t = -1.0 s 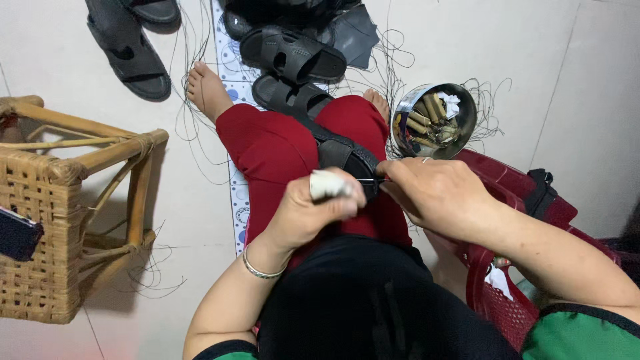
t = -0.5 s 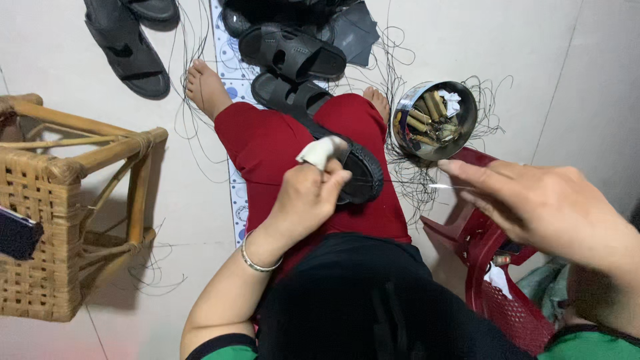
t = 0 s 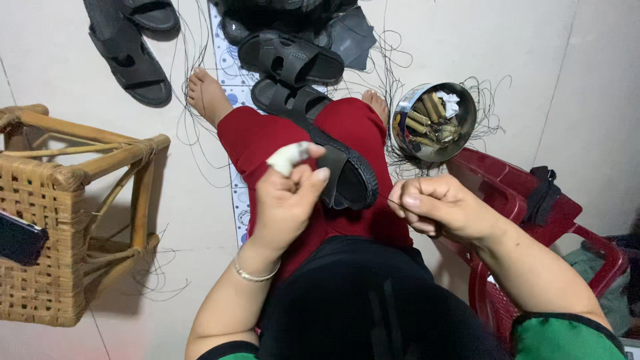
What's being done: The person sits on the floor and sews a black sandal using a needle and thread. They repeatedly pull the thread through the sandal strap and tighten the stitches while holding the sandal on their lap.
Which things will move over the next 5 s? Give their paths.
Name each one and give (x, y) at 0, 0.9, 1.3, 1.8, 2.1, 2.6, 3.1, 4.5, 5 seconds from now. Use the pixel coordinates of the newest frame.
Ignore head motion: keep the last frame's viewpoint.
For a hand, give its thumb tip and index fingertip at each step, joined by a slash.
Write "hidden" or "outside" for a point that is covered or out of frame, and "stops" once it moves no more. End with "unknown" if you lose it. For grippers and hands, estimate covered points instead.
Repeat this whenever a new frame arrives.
metal sewing needle: (397, 205) (563, 106) (391, 191) (420, 161) (412, 157) (417, 194) (376, 180) (364, 177) (362, 179)
black sewing thread: (380, 198) (335, 183) (373, 194) (366, 191) (363, 194) (364, 192) (280, 191) (350, 177) (339, 188)
black sandal: (342, 168) (342, 168) (342, 168) (342, 168) (342, 168) (333, 142) (337, 166) (335, 158) (338, 164)
left hand: (327, 174)/(322, 149) (283, 191)/(284, 168) (347, 201)/(336, 166) (335, 220)/(328, 225) (351, 202)/(329, 216) (369, 198)/(364, 183) (173, 164)/(154, 170) (351, 206)/(355, 193) (324, 174)/(324, 165)
right hand: (405, 201)/(405, 223) (540, 98)/(548, 83) (389, 194)/(377, 187) (399, 165)/(388, 192) (392, 153)/(387, 185) (374, 188)/(372, 196) (412, 192)/(378, 171) (379, 184)/(376, 168) (378, 186)/(382, 175)

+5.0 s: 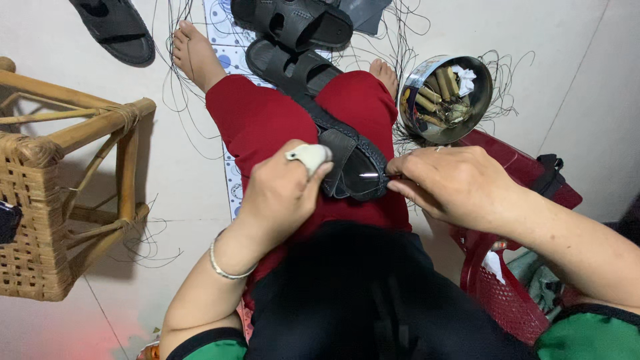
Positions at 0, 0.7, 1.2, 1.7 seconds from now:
black sewing thread: (345, 184) (354, 177) (345, 188) (359, 183)
left hand: (330, 167)/(330, 157) (349, 171)/(349, 160) (333, 205)/(320, 208) (350, 197)/(353, 192)

